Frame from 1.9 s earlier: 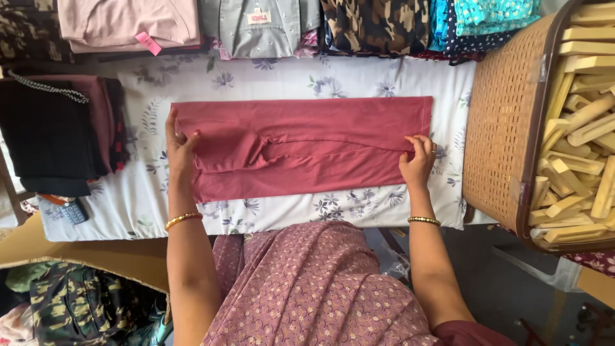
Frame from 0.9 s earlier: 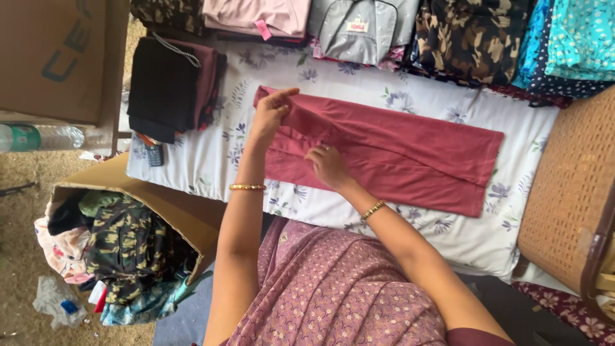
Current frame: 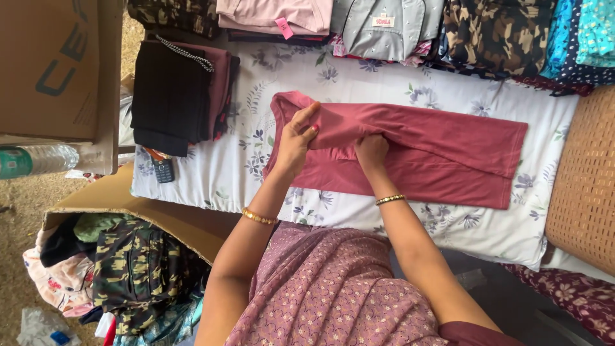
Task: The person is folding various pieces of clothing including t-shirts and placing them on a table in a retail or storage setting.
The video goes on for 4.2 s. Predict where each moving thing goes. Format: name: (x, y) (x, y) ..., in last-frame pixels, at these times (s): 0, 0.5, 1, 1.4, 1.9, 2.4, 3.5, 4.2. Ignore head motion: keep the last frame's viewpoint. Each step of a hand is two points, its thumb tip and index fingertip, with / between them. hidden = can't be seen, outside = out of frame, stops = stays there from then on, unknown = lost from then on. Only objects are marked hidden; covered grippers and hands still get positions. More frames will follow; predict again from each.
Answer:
dark rose t-shirt: (399, 154) (397, 155) (401, 157) (402, 158) (399, 157) (398, 156) (398, 161) (419, 159)
left hand: (318, 129)/(319, 104) (315, 175)/(306, 152) (300, 147)/(292, 128) (291, 113)/(289, 96) (301, 122)/(293, 94) (306, 168)/(298, 143) (384, 168)/(390, 163) (384, 156)/(393, 149)
right hand: (359, 133)/(364, 144) (374, 146)/(378, 138) (365, 150)/(376, 141) (353, 160)/(358, 158) (339, 174)/(340, 174) (348, 176)/(348, 181) (504, 187)/(512, 173) (545, 187)/(544, 183)

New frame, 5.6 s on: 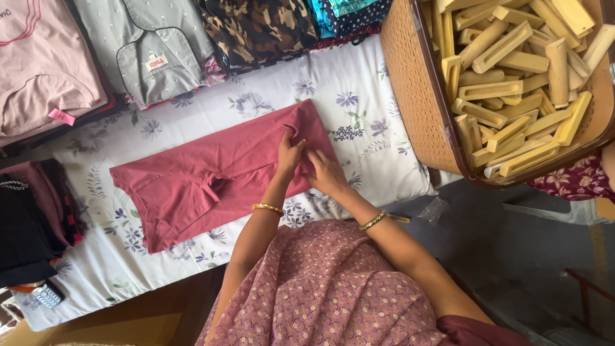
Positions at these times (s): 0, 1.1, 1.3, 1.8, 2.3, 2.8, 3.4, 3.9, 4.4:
dark rose t-shirt: (229, 175) (231, 176) (231, 176) (233, 175) (213, 183) (195, 187) (167, 208) (170, 208) (181, 209)
left hand: (303, 140)/(297, 130) (300, 158)/(294, 128) (295, 160)/(286, 133) (309, 164)/(303, 138) (279, 176)/(257, 162) (262, 202)/(260, 181) (153, 253)/(139, 247) (151, 247)/(134, 245) (137, 258)/(131, 248)
right hand: (305, 173)/(308, 150) (329, 170)/(324, 165) (334, 162)/(329, 157) (320, 153)/(328, 134) (283, 159)/(272, 154) (252, 133)/(247, 135) (114, 179)/(112, 178) (110, 183)/(95, 180) (216, 204)/(202, 194)

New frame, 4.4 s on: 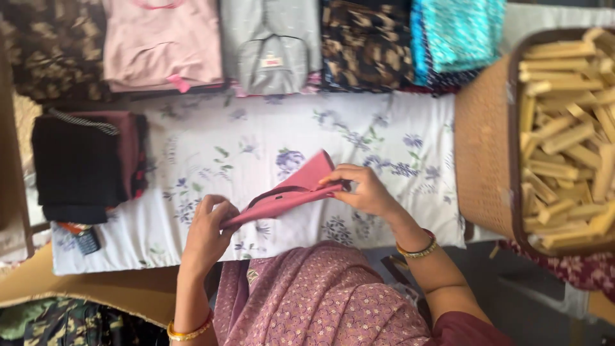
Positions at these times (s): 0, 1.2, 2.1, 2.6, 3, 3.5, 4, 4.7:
dark rose t-shirt: (293, 190) (355, 158) (349, 159) (359, 161) (357, 166) (361, 164) (359, 165) (357, 160)
left hand: (234, 224)/(233, 213) (311, 187)/(309, 176) (312, 191)/(304, 189) (324, 134)/(316, 122) (327, 131)/(323, 113) (360, 142)/(356, 116) (354, 155)/(348, 126) (313, 194)/(307, 184)
right hand: (329, 195)/(322, 182) (396, 186)/(397, 181) (386, 190)/(387, 191) (396, 132)/(403, 124) (395, 125)/(399, 115) (360, 142)/(370, 116) (363, 149)/(371, 122) (392, 194)/(398, 180)

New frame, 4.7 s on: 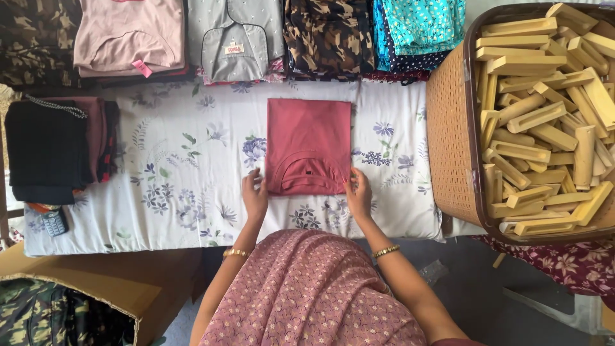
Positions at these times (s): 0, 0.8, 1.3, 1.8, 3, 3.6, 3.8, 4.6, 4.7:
dark rose t-shirt: (308, 146) (311, 140) (292, 169) (149, 41) outside stops
light peach-pink t-shirt: hidden hidden hidden outside outside outside outside (281, 100) (295, 98)
left hand: (265, 180)/(260, 169) (280, 155)/(282, 150) (264, 178)/(265, 164) (77, 40)/(79, 16) outside outside outside (289, 114)/(288, 87) (262, 115)/(263, 95)
right hand: (345, 180)/(353, 167) (344, 161)/(340, 148) (323, 192)/(318, 167) (204, 54)/(193, 18) (244, 139)/(240, 126) (245, 145)/(238, 133) (249, 149)/(243, 135) (334, 66)/(338, 61) (376, 48)/(382, 46)

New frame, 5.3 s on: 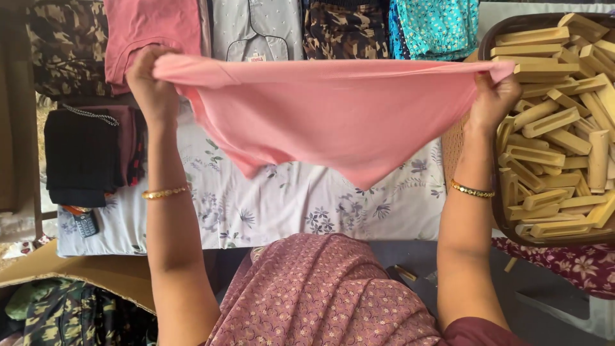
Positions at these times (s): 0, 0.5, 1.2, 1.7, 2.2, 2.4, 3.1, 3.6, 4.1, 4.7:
light peach-pink t-shirt: (327, 111) (318, 99) (298, 112) (294, 174) (302, 152) (291, 143) (291, 143) (291, 143) (289, 153) (294, 149)
left hand: (169, 68)/(177, 55) (127, 69)/(137, 49) (132, 56)/(142, 51) (123, 196)/(130, 193) (195, 104)/(189, 102) (210, 139)/(196, 123) (213, 193)/(199, 192) (225, 195)/(219, 191) (212, 213)/(205, 207) (212, 201)/(205, 191)
right hand: (479, 66)/(484, 66) (495, 67)/(500, 68) (461, 74)/(462, 63) (483, 145)/(484, 141) (413, 110)/(418, 100) (397, 150)/(410, 137) (409, 201)/(423, 189) (379, 184)/(377, 177) (377, 206)/(378, 199) (384, 197)/(385, 194)

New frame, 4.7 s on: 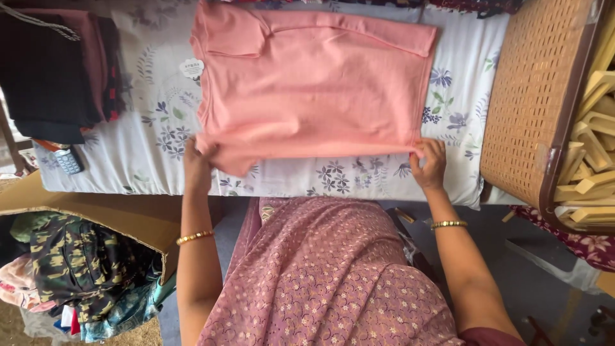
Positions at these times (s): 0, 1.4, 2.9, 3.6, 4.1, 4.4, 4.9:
light peach-pink t-shirt: (312, 86) (303, 83) (310, 94) (315, 91) (316, 102) stops
left hand: (215, 146)/(205, 134) (203, 131)/(202, 129) (219, 97)/(209, 82) (206, 10)/(200, 15) (215, 96)/(210, 91) (208, 92)/(203, 86) (199, 56)/(188, 38)
right hand: (414, 153)/(415, 149) (419, 128)/(426, 116) (401, 100)/(406, 86) (435, 35)/(435, 26) (435, 82)/(432, 78) (431, 88)/(427, 83) (417, 65)/(417, 58)

